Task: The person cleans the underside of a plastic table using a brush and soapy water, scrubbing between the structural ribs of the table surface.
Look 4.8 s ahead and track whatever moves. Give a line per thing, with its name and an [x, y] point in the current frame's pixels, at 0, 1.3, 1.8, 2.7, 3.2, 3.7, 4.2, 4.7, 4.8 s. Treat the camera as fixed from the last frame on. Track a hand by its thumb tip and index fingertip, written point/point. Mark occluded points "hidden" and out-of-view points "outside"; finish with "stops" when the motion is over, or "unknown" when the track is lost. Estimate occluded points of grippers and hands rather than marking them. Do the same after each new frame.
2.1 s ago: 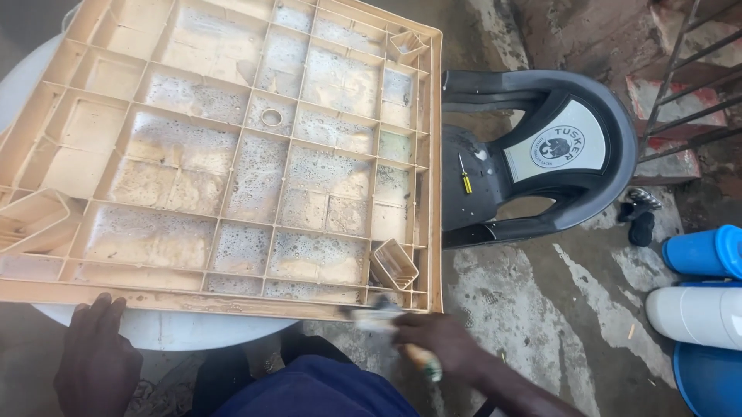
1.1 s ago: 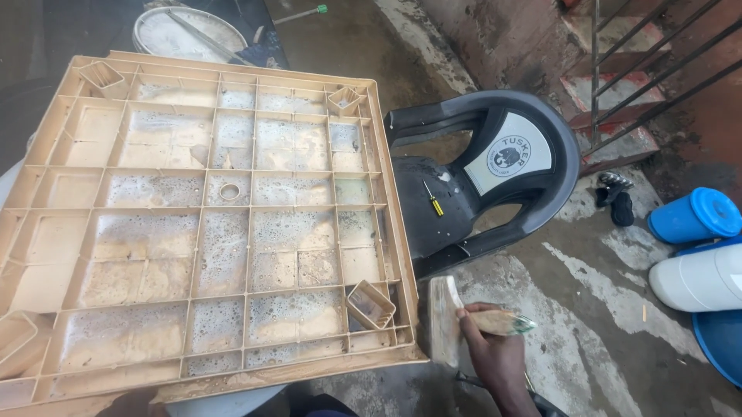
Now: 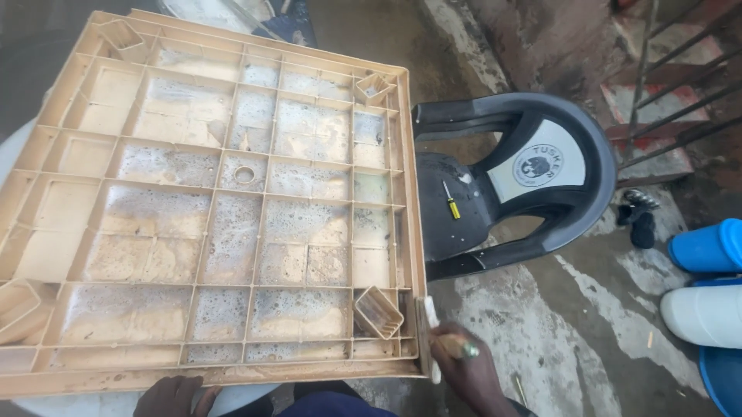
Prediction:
wide paintbrush with green-tipped wooden handle: [441, 341] [408, 186] [358, 249] [358, 257] [361, 259] [349, 255] [359, 262] [360, 243] [358, 251]
left hand: [212, 387]/[196, 381] [197, 392]/[179, 385] [152, 391]/[138, 380] [149, 389]/[133, 388] [156, 377]/[138, 371] [178, 385]/[174, 372] [171, 394]/[171, 381] [178, 383]/[177, 373] [177, 383]/[173, 376]
right hand: [432, 333]/[431, 336] [408, 183]/[406, 181] [364, 244]/[363, 243] [359, 248]/[358, 241] [356, 253]/[359, 249] [350, 246]/[350, 243] [359, 255]/[358, 249] [361, 241]/[359, 238] [359, 244]/[356, 246]

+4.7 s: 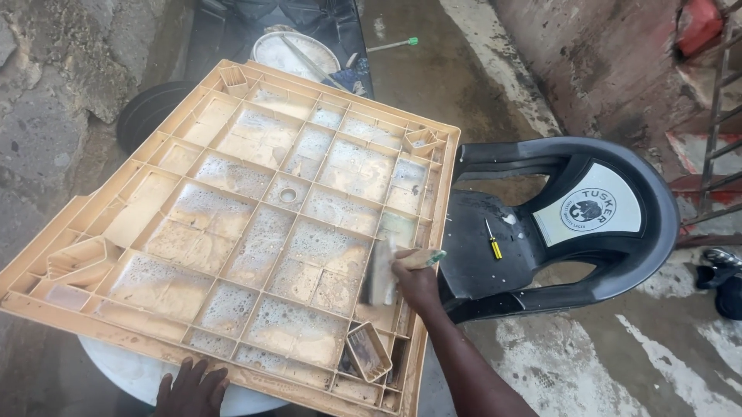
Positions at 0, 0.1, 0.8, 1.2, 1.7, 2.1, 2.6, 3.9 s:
wide paintbrush with green-tipped wooden handle: [397, 268] [394, 274] [397, 257] [391, 254] [396, 264] [389, 278] [392, 267] [391, 292]
right hand: [398, 265]/[396, 263] [396, 267]/[393, 270] [393, 254]/[391, 256] [391, 246]/[392, 254] [391, 270]/[387, 257] [379, 278]/[378, 256] [380, 274]/[381, 262] [376, 292]/[392, 295]

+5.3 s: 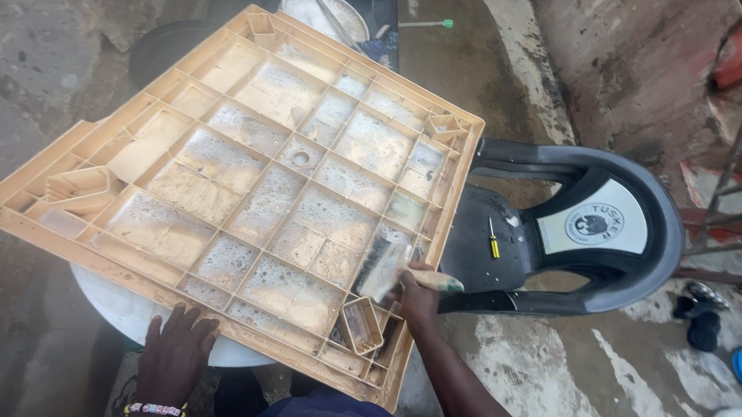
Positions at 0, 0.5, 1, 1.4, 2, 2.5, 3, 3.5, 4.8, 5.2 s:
wide paintbrush with green-tipped wooden handle: [400, 270] [395, 267] [396, 257] [394, 260] [323, 239] [329, 242] [315, 238] [311, 234] [319, 219] [313, 221]
right hand: [400, 275]/[402, 266] [402, 261]/[400, 255] [398, 253]/[393, 251] [398, 254]/[398, 247] [333, 233]/[327, 233] [335, 233]/[332, 236] [313, 233]/[313, 237] [310, 236]/[324, 240] [310, 227]/[308, 231] [306, 231]/[301, 234]

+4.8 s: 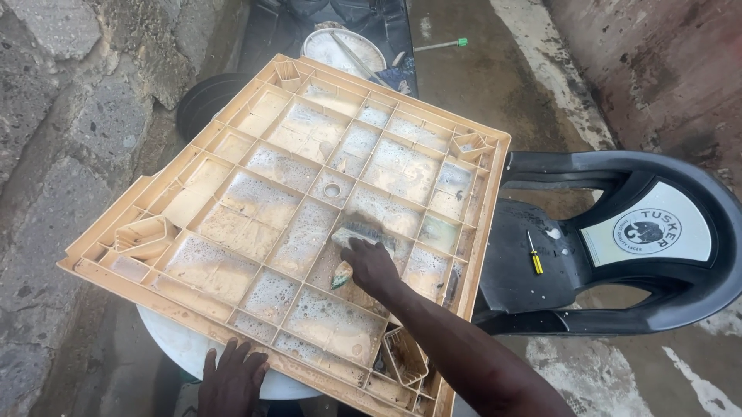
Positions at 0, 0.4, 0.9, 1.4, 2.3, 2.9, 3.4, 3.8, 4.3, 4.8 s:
wide paintbrush with green-tipped wooden handle: [357, 249] [352, 252] [354, 284] [485, 261] [449, 277] [441, 279] [410, 293] [414, 294] [411, 295] [421, 288]
left hand: [263, 364]/[264, 356] [264, 365]/[264, 359] [263, 362]/[264, 359] [272, 376]/[270, 358] [281, 373]/[275, 364] [301, 384]/[293, 386] [261, 377]/[267, 363] [309, 414]/[297, 388] outside/[328, 414] outside/[328, 413]
right hand: [349, 258]/[347, 261] [345, 262]/[341, 265] [345, 293]/[347, 300] [481, 253]/[481, 253] [451, 269]/[449, 269] [440, 270]/[442, 267] [412, 286]/[417, 280] [412, 285]/[415, 279] [410, 286]/[414, 278] [419, 286]/[419, 281]

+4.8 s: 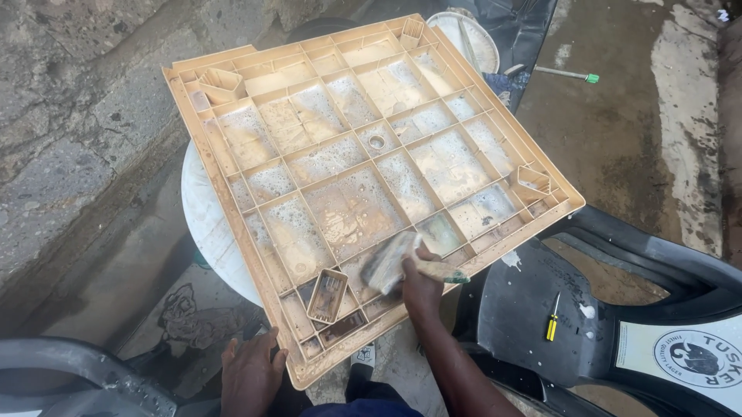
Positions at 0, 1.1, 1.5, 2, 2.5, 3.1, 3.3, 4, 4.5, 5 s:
wide paintbrush with green-tipped wooden handle: [408, 265] [423, 253] [419, 250] [410, 235] [390, 243] [386, 233] [394, 238] [409, 253] [409, 256] [419, 241]
right hand: [406, 262]/[410, 259] [439, 250]/[439, 249] [414, 250]/[415, 243] [403, 245]/[422, 243] [389, 254]/[396, 243] [385, 238]/[388, 228] [390, 247]/[387, 231] [413, 255]/[399, 257] [402, 259]/[396, 258] [400, 251]/[403, 246]

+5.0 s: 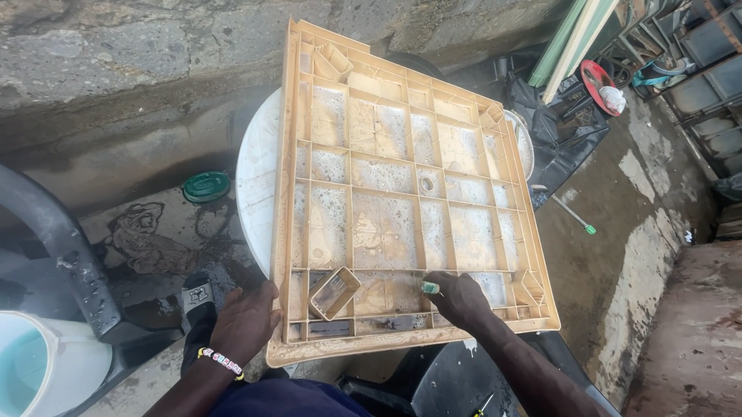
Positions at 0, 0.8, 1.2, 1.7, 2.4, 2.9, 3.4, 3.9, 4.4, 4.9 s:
wide paintbrush with green-tipped wooden handle: [441, 287] [442, 276] [437, 286] [425, 299] [420, 320] [384, 283] [388, 283] [406, 290] [407, 284] [417, 292]
right hand: [422, 287]/[422, 283] [426, 269]/[441, 287] [423, 281]/[443, 299] [437, 300]/[431, 294] [464, 332]/[429, 322] [401, 311]/[401, 288] [405, 314]/[406, 291] [403, 327]/[415, 303] [407, 321]/[417, 298] [419, 322]/[430, 301]

